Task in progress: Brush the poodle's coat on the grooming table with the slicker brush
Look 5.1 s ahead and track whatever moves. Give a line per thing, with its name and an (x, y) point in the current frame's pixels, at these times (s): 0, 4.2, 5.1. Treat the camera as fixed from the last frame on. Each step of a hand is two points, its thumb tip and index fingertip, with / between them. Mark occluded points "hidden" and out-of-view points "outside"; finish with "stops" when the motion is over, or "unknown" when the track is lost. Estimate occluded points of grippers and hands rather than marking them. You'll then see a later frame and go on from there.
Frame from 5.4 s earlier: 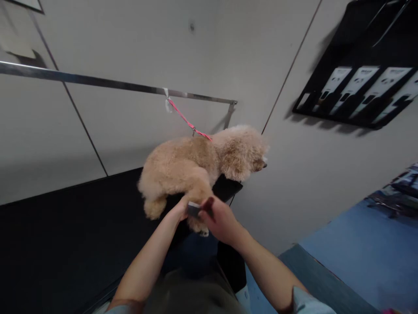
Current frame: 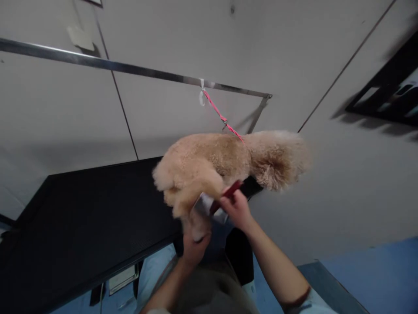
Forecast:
red-handled slicker brush: (213, 207) (199, 157) hidden
apricot poodle: (219, 164) (244, 115) (251, 106)
left hand: (207, 230)/(203, 221) (219, 93)/(226, 85) (235, 91)/(235, 81)
right hand: (223, 202)/(224, 201) (196, 154)/(193, 158) unknown

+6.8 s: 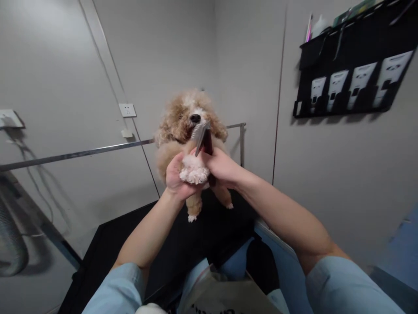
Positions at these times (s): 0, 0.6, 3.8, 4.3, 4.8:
red-handled slicker brush: (203, 138) (213, 182) (200, 188) (209, 180) (199, 185)
apricot poodle: (193, 153) (195, 136) hidden hidden hidden
left hand: (184, 150)/(197, 146) (139, 94)/(147, 94) unknown
right hand: (186, 156)/(190, 160) (213, 188)/(210, 188) (207, 191)/(203, 191) (212, 183)/(209, 185) (203, 192)/(202, 195)

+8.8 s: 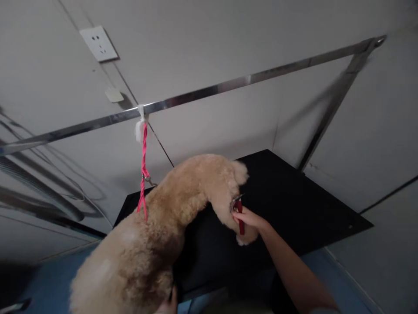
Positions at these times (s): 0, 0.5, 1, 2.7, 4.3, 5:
red-handled slicker brush: (238, 208) (246, 231) (216, 193) (183, 202) (180, 278) (204, 233)
apricot poodle: hidden hidden (164, 199) (180, 180) hidden (201, 209)
right hand: (230, 213)/(238, 221) (241, 241)/(242, 244) (217, 203)/(220, 206) (190, 198)/(184, 208) (180, 279)/(183, 290) (200, 257)/(202, 269)

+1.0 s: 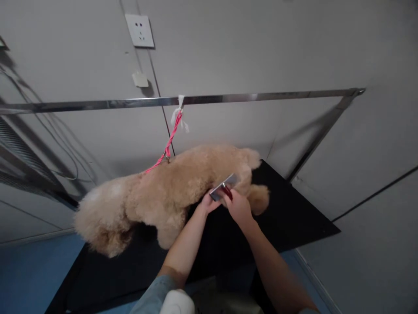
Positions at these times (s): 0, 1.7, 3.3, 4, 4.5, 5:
red-handled slicker brush: (224, 188) (191, 193) (181, 263) (210, 221) (211, 240) (207, 244)
apricot poodle: (173, 188) (187, 173) hidden (204, 202) (202, 205) (200, 208)
left hand: (217, 186)/(224, 191) (195, 153)/(189, 159) unknown
right hand: (225, 196)/(226, 199) (199, 190)/(189, 199) (181, 263)/(184, 273) (205, 242)/(205, 253) (209, 263)/(206, 273) (215, 262)/(215, 267)

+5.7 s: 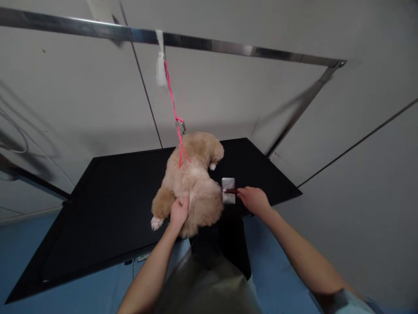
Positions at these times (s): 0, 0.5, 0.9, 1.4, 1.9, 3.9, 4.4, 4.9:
red-handled slicker brush: (230, 191) (218, 184) (215, 183) (199, 210) (223, 191) (190, 214) (185, 233) (174, 268)
left hand: (188, 197)/(188, 205) (180, 203)/(186, 205) (184, 203)/(190, 202) (182, 203)/(190, 206) (189, 202)/(186, 207) unknown
right hand: (239, 195)/(239, 195) (227, 186)/(229, 187) (221, 182)/(222, 183) (213, 197)/(216, 198) (231, 188)/(231, 190) (187, 231)/(187, 240) (185, 242)/(188, 252) (179, 274)/(185, 285)

